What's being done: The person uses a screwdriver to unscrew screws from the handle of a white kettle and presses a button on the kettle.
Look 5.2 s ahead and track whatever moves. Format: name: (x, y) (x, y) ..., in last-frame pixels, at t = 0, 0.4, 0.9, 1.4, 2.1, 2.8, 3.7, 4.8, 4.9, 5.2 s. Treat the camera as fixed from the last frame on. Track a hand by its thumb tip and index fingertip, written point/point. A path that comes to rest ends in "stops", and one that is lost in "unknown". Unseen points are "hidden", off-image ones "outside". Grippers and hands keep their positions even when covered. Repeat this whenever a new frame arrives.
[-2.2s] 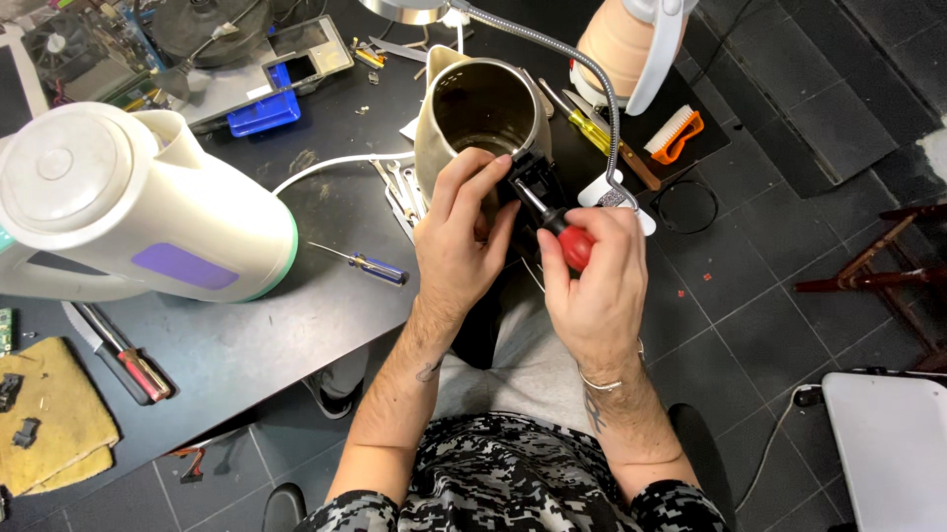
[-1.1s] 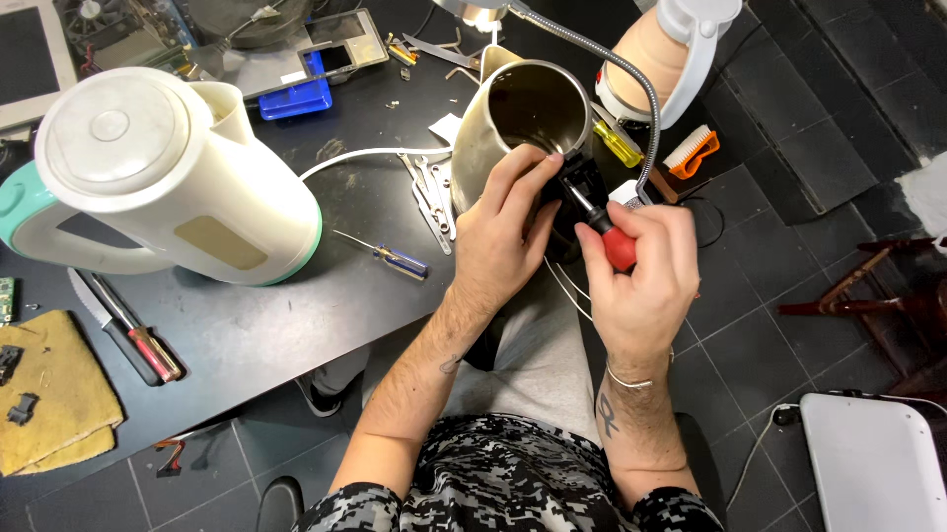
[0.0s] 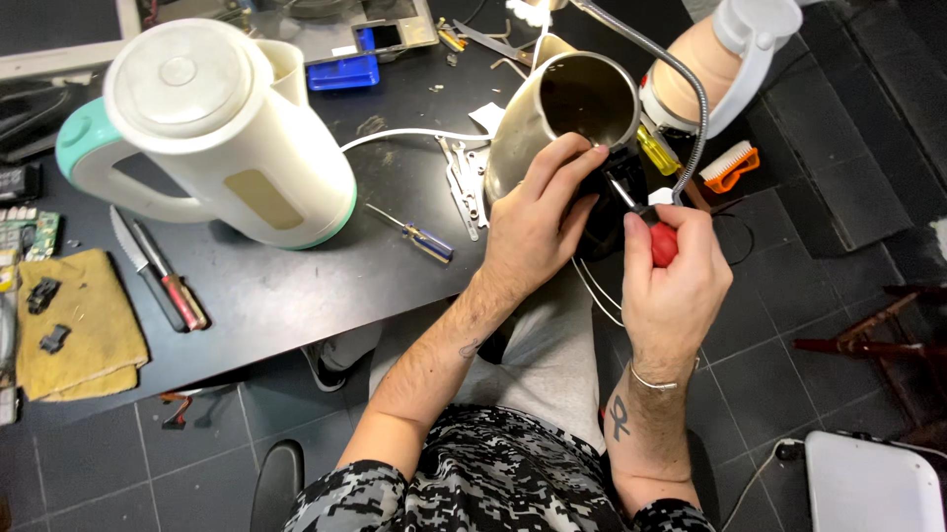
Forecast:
right hand: (635, 214)/(658, 211) (627, 212)/(659, 205) (628, 214)/(656, 211) (625, 215)/(655, 211) (622, 214)/(656, 212) (626, 217)/(661, 213) (651, 212)/(658, 213) (638, 214)/(674, 200) (645, 214)/(665, 204) (627, 220)/(625, 224)

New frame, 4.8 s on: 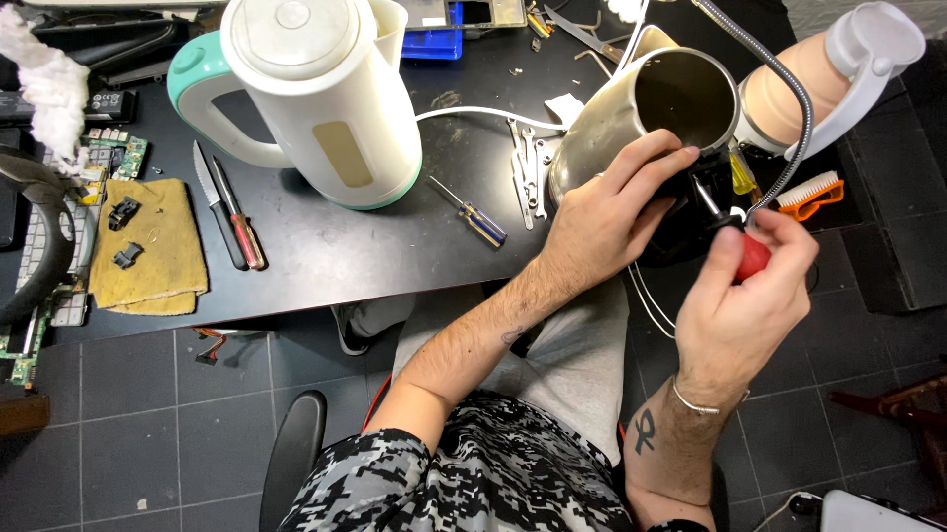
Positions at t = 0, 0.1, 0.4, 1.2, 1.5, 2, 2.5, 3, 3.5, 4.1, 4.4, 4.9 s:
left hand: (657, 195)/(689, 152) (658, 195)/(689, 153) (656, 195)/(687, 149) (654, 196)/(686, 150) (659, 191)/(688, 147) (677, 203)/(706, 157) stops
right hand: (725, 225)/(767, 216) (731, 227)/(754, 219) (709, 230)/(708, 233) (703, 218)/(748, 217) (696, 215)/(734, 221) (726, 216)/(751, 222) (722, 223)/(770, 222) (728, 231)/(780, 217) (714, 227)/(766, 215) (713, 227)/(760, 222) (713, 227)/(761, 222) (702, 231)/(746, 224)

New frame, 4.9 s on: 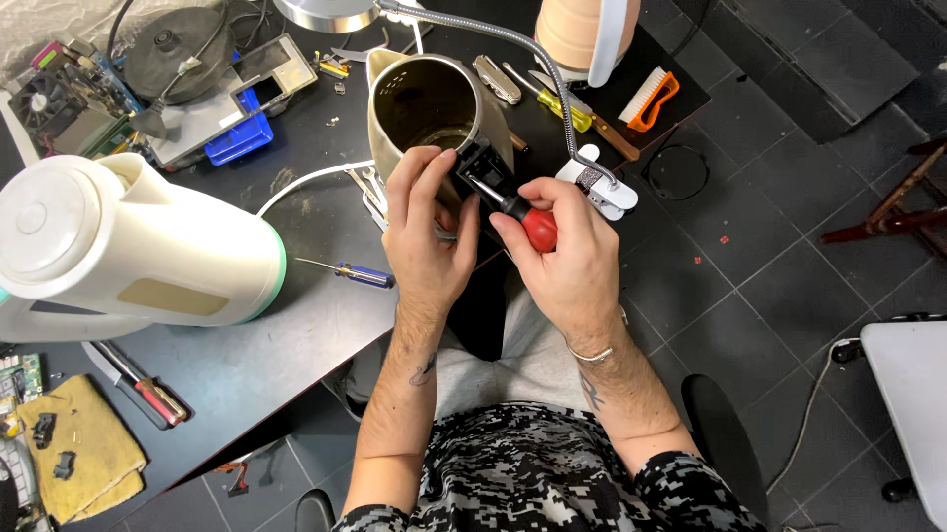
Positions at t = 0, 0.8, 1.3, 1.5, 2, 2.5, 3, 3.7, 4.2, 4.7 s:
stubby red-handled screwdriver: (524, 213) (529, 211) (528, 211) (534, 207) (541, 208) (544, 216) (538, 221) (516, 217) (514, 217) (515, 207)
left hand: (472, 194)/(452, 154) (277, 257)/(204, 251) outside outside outside outside (304, 300)/(288, 291) (445, 230)/(409, 176) (460, 216)/(427, 156) (460, 213)/(445, 164)
right hand: (496, 214)/(528, 190) (493, 218)/(522, 195) (503, 205)/(531, 192) (512, 202)/(536, 189) (516, 199)/(546, 185) (521, 206)/(553, 189) (525, 217)/(549, 196) (504, 221)/(517, 195) (499, 220)/(513, 194) (494, 211)/(518, 176)

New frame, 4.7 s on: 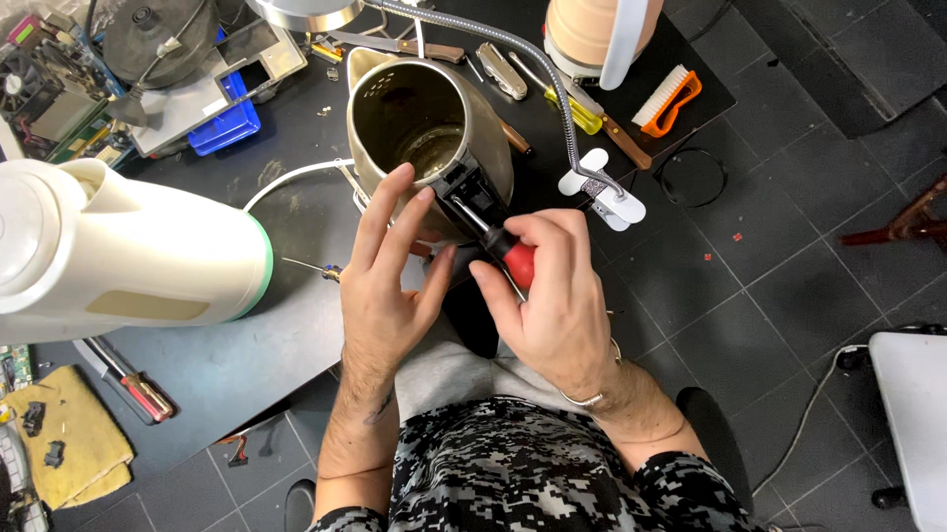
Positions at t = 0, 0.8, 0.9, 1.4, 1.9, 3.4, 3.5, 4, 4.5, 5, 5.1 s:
stubby red-handled screwdriver: (506, 248) (539, 253) (545, 258) (583, 271) (579, 287) (558, 290) (558, 290) (552, 277) (542, 272) (553, 279) (543, 285)
steel kettle with black handle: (428, 148) (427, 144) (426, 143) (423, 145) (416, 142) (404, 123) (406, 121) (409, 118) (447, 151) (427, 145) (424, 142)
left hand: (450, 241)/(432, 194) (470, 214)/(450, 199) (470, 206)/(448, 209) (457, 218)/(458, 223) (464, 199)/(466, 205) (413, 152)/(402, 152) (413, 151)/(406, 153) (438, 182)/(427, 179) (507, 281)/(432, 245) (502, 284)/(436, 260) (502, 285)/(434, 260)
right hand: (483, 250)/(510, 216) (528, 254)/(535, 219) (543, 255)/(539, 227) (585, 270)/(587, 267) (561, 283)/(574, 274) (550, 281)/(563, 283) (550, 281)/(563, 283) (539, 279)/(555, 268) (530, 270)/(559, 245) (531, 278)/(560, 250) (524, 279)/(555, 254)

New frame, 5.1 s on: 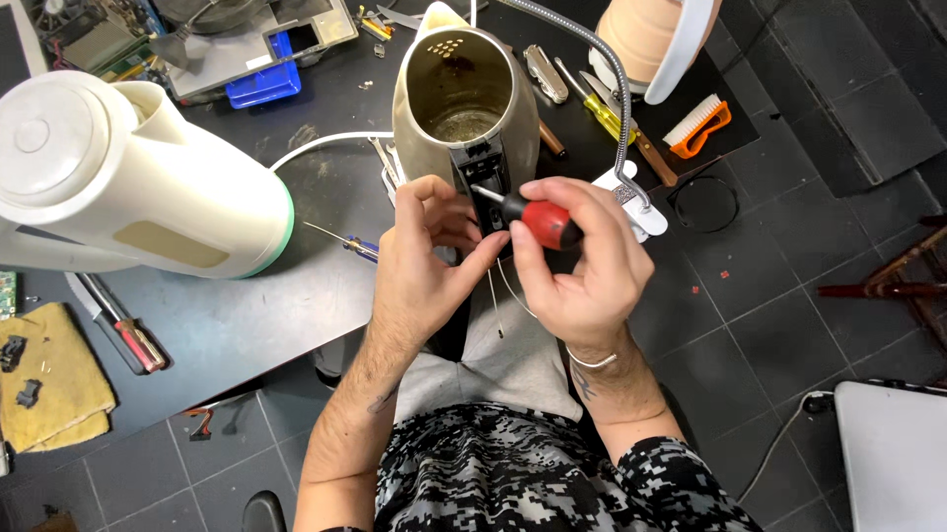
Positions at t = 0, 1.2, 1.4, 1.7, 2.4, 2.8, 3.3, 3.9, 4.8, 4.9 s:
stubby red-handled screwdriver: (530, 216) (563, 233) (581, 241) (620, 261) hidden hidden hidden hidden (544, 261) (545, 262)
steel kettle with black handle: (465, 118) (497, 141) (495, 139) (500, 140) (497, 146) stops
left hand: (504, 238)/(448, 202) (539, 244)/(504, 175) (541, 228)/(494, 195) (503, 194)/(504, 209) (507, 175)/(513, 198) (501, 173)/(515, 209) (525, 174)/(521, 181) (522, 172)/(511, 177) (513, 177)/(509, 182) (501, 179)/(502, 191)
right hand: (515, 210)/(543, 187) (542, 232)/(578, 218) (570, 241)/(598, 227) (602, 262)/(636, 252) (519, 262)/(533, 248) (536, 256)/(549, 262) (525, 246)/(524, 218) (523, 242)/(527, 214) (533, 259)/(526, 243) (521, 262)/(544, 262)

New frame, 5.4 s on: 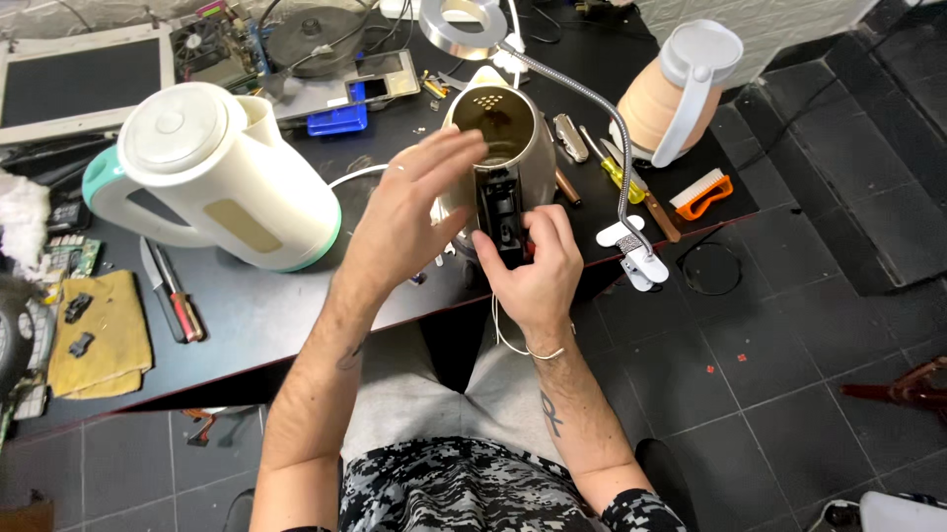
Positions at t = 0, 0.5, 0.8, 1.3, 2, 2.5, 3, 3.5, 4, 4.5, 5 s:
stubby red-handled screwdriver: (531, 245) (551, 255) (562, 260) (581, 269) (574, 257) (571, 268) (562, 272) (555, 249) (577, 213) (584, 198) (582, 188)
steel kettle with black handle: (497, 163) (493, 159) (487, 158) (469, 170) (500, 178) (493, 172) (493, 184) (488, 175) (508, 163) (515, 163) (514, 153)
left hand: (458, 217)/(485, 145) (468, 201)/(483, 161) (466, 189)/(480, 160) (416, 241)/(398, 205) (527, 265)/(514, 231) (518, 216)/(483, 228) (502, 181)/(488, 190) (505, 185)/(496, 188) (540, 251)/(528, 236) (548, 267)/(534, 243) (451, 204)/(437, 186)
right hand: (478, 233)/(512, 236) (485, 228)/(507, 244) (478, 229)/(503, 244) (588, 258)/(590, 247) (570, 259)/(589, 259) (573, 271)/(576, 264) (560, 273)/(565, 273) (554, 249)/(556, 246) (569, 216)/(578, 203) (579, 216)/(589, 193) (580, 248)/(578, 245)

